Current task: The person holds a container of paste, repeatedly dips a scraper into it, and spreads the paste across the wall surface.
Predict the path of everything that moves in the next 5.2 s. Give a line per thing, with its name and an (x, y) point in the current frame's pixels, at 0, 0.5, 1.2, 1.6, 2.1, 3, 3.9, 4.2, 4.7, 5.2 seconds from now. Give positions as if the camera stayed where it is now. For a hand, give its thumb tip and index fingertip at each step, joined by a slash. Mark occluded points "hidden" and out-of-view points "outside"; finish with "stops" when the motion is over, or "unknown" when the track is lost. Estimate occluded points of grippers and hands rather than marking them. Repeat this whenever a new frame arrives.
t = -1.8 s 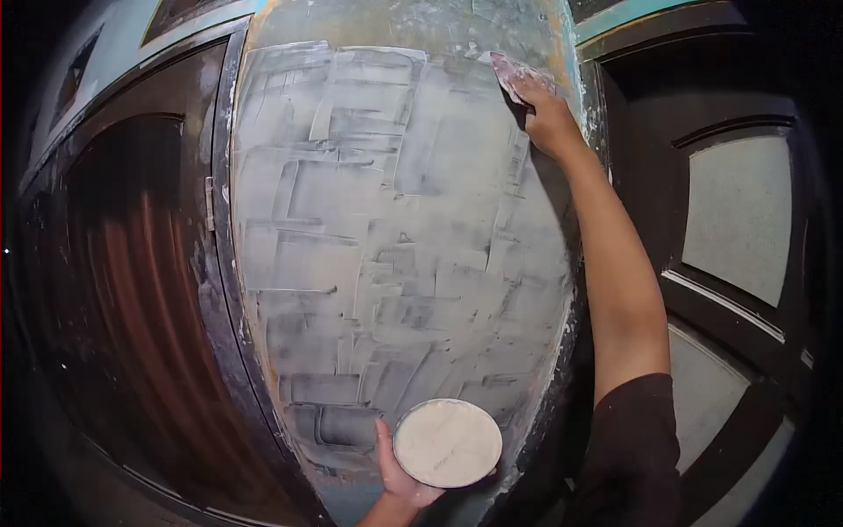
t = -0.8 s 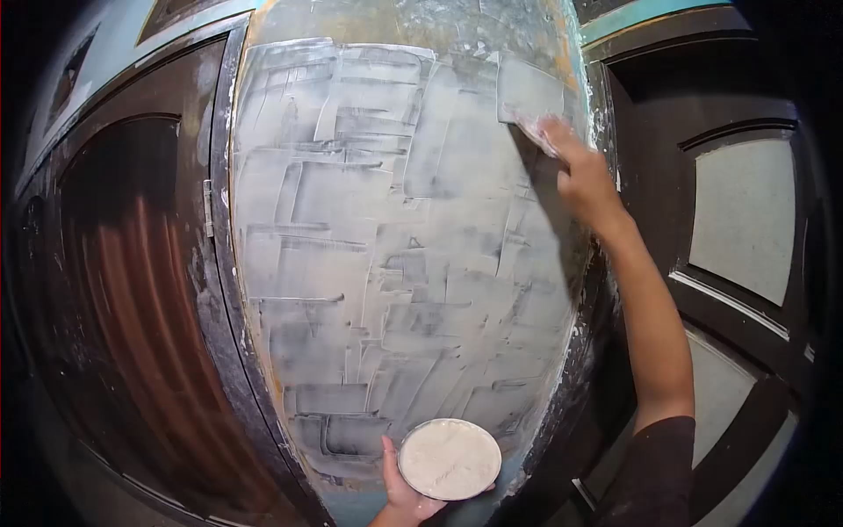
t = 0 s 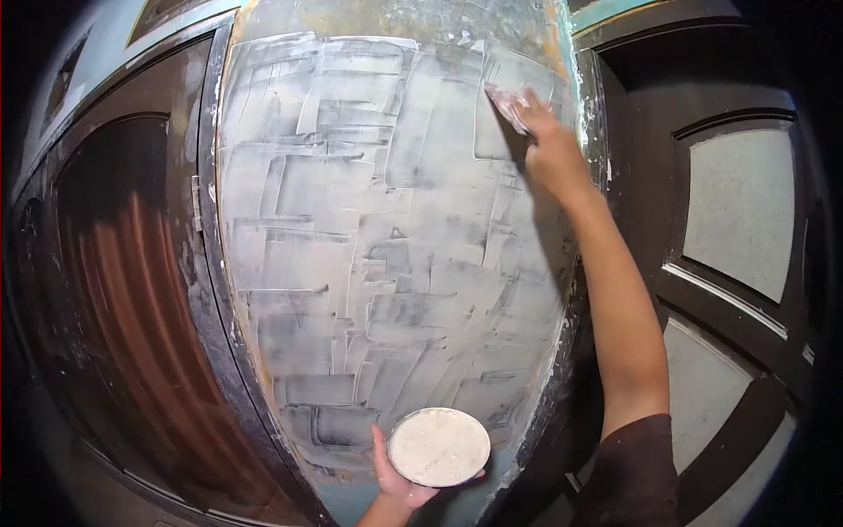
round container of white paste: (439, 447) (441, 453) (443, 461) (442, 468) (434, 475) (423, 507) (443, 521) (457, 521) (452, 523) (449, 526)
red plastic scraper: (515, 111) (512, 173) (536, 134) (494, 307) (496, 282) (493, 375) (501, 464) (507, 482) (507, 485) (498, 524)
right hand: (540, 147)/(515, 102) (533, 221)/(513, 168) (556, 178)/(535, 127) (505, 340)/(484, 308) (503, 312)/(489, 281) (503, 393)/(494, 368) (506, 476)/(497, 461) (513, 491)/(506, 479) (514, 496)/(503, 486) outside

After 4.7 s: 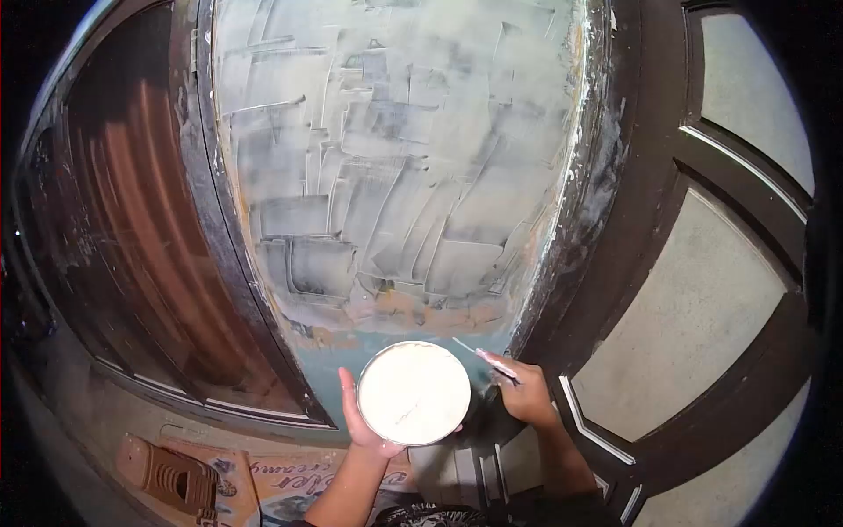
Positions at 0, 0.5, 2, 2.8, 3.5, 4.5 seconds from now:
round container of white paste: (414, 393) (410, 399) (359, 373) (343, 407) (326, 387) (328, 382)
red plastic scraper: (487, 361) (467, 406) (483, 364) (412, 373) (377, 402) (336, 395)
left hand: (340, 370)/(412, 352) (340, 375)/(407, 358) (293, 348)/(361, 334) (282, 378)/(346, 370) (266, 358)/(328, 349) (269, 352)/(332, 347)
right hand: (495, 378)/(484, 360) (491, 428)/(474, 418) (489, 384)/(486, 368) (430, 371)/(422, 373) (397, 419)/(386, 398) (381, 421)/(336, 403)

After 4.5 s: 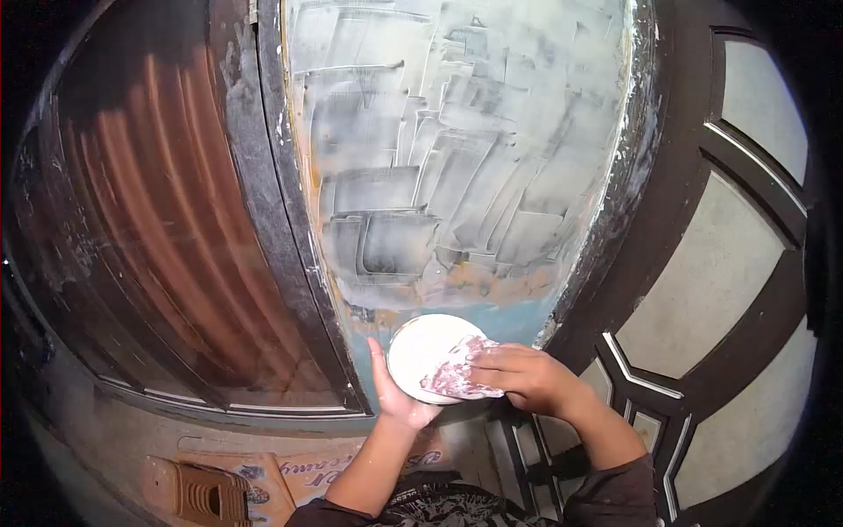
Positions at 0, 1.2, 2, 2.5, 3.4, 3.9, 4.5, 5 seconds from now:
round container of white paste: (439, 360) (484, 344) (545, 309) (530, 305) (516, 306) (520, 309) (514, 317) (496, 321)
red plastic scraper: (462, 370) (553, 306) (589, 263) (604, 127) (575, 144) (585, 143) (566, 206) (571, 203)
left hand: (366, 341)/(435, 323) (412, 319)/(482, 308) (486, 287)/(545, 277) (469, 289)/(524, 271) (458, 295)/(511, 275) (464, 296)/(515, 278) (455, 308)/(508, 287) (436, 313)/(488, 288)
right hand: (507, 385)/(471, 377) (567, 319)/(558, 301) (608, 272)/(598, 252) (610, 157)/(612, 127) (568, 170)/(564, 142) (579, 173)/(578, 141) (559, 235)/(557, 206) (561, 235)/(567, 205)

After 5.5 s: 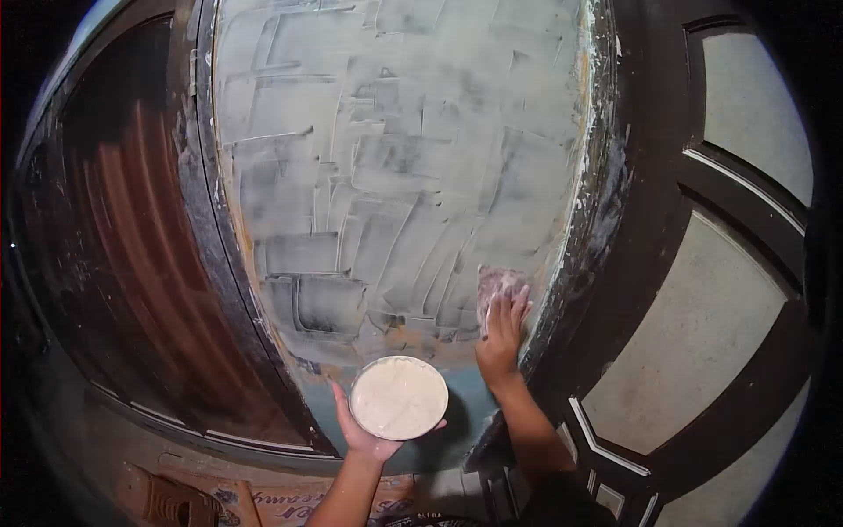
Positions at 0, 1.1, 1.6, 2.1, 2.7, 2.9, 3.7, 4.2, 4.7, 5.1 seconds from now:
round container of white paste: (399, 398) (324, 451) (303, 450) (313, 446) (314, 444) (310, 440) (339, 465) (322, 453) (324, 449) (319, 445)
red plastic scraper: (502, 296) (406, 427) (373, 446) (361, 463) (422, 442) (446, 437) (400, 415) (411, 438) (374, 473) (369, 482)
left hand: (330, 385)/(395, 362) (264, 412)/(330, 414) (250, 413)/(306, 413) (257, 409)/(311, 407) (257, 411)/(315, 407) (252, 409)/(313, 403) (282, 425)/(345, 428) (266, 418)/(322, 417) (269, 415)/(319, 410) (261, 414)/(318, 410)
right hand: (489, 331)/(492, 294) (405, 454)/(409, 432) (390, 472)/(377, 444) (391, 497)/(362, 475) (442, 467)/(429, 445) (461, 454)/(463, 427) (416, 412)/(405, 418) (418, 457)/(424, 443) (385, 500)/(379, 488) (382, 510)/(373, 494)

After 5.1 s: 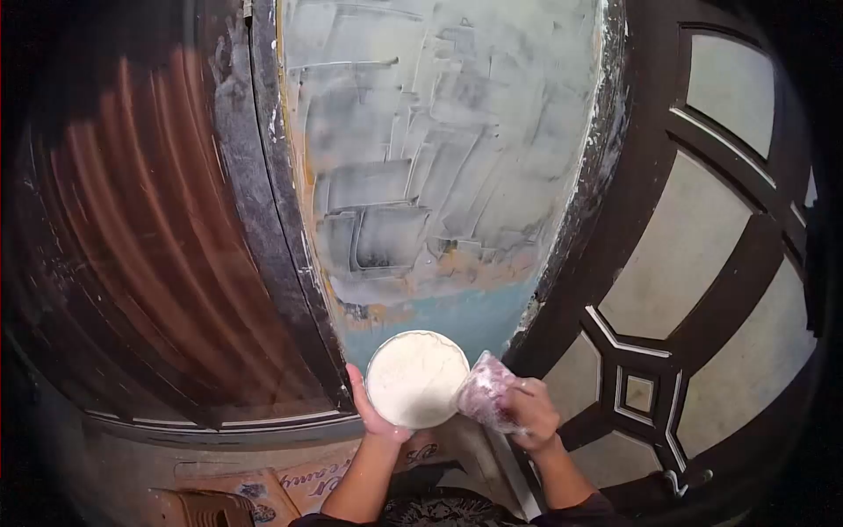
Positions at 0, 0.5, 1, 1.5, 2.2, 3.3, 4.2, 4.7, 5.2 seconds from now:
round container of white paste: (418, 379) (418, 379) (450, 383) (457, 358) (494, 312) (505, 309) (482, 313) (468, 317) (465, 323)
red plastic scraper: (489, 393) (538, 350) (524, 341) (546, 323) (527, 314) (539, 307) (521, 280) (500, 266) (492, 278)
left hand: (345, 368)/(405, 344) (347, 365)/(410, 343) (378, 364)/(440, 347) (388, 340)/(447, 324) (432, 293)/(492, 281) (449, 302)/(499, 281) (420, 308)/(472, 281) (403, 305)/(461, 281) (396, 311)/(466, 284)
right hand: (506, 417)/(501, 400) (547, 367)/(547, 352) (537, 343)/(532, 329) (561, 333)/(561, 310) (550, 335)/(537, 322) (562, 325)/(550, 316) (532, 281)/(526, 266) (540, 250)/(508, 232) (524, 274)/(510, 257)

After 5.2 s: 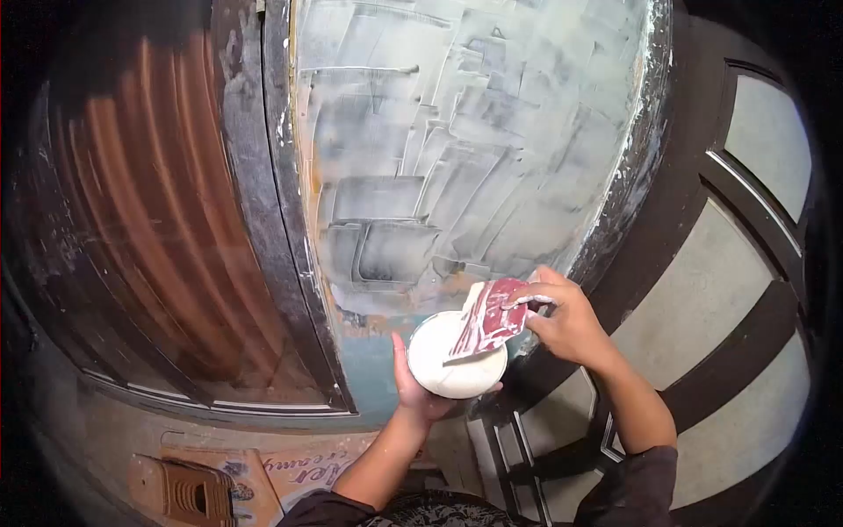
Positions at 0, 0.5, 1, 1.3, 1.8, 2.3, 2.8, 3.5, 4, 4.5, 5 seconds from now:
round container of white paste: (457, 356) (471, 355) (490, 345) (494, 342) (491, 342) (453, 353) (425, 364) (410, 366) (390, 394) (380, 409) (383, 410)
red plastic scraper: (490, 318) (490, 331) (497, 322) (499, 321) (492, 325) (464, 289) (459, 281) (461, 259) (454, 263) (462, 266) (469, 261)
left hand: (389, 333)/(464, 316) (405, 337)/(461, 318) (429, 330)/(481, 309) (436, 328)/(486, 308) (430, 330)/(484, 307) (396, 348)/(448, 324) (366, 364)/(416, 334) (345, 366)/(400, 335) (323, 389)/(382, 361) (314, 401)/(373, 373) (316, 404)/(377, 377)
right hand: (524, 319)/(512, 299) (507, 319)/(500, 307) (511, 306)/(504, 302) (511, 305)/(506, 299) (505, 309)/(498, 301) (488, 292)/(476, 282) (477, 277)/(475, 271) (482, 253)/(479, 249) (482, 256)/(477, 254) (491, 259)/(484, 255) (488, 260)/(488, 252)

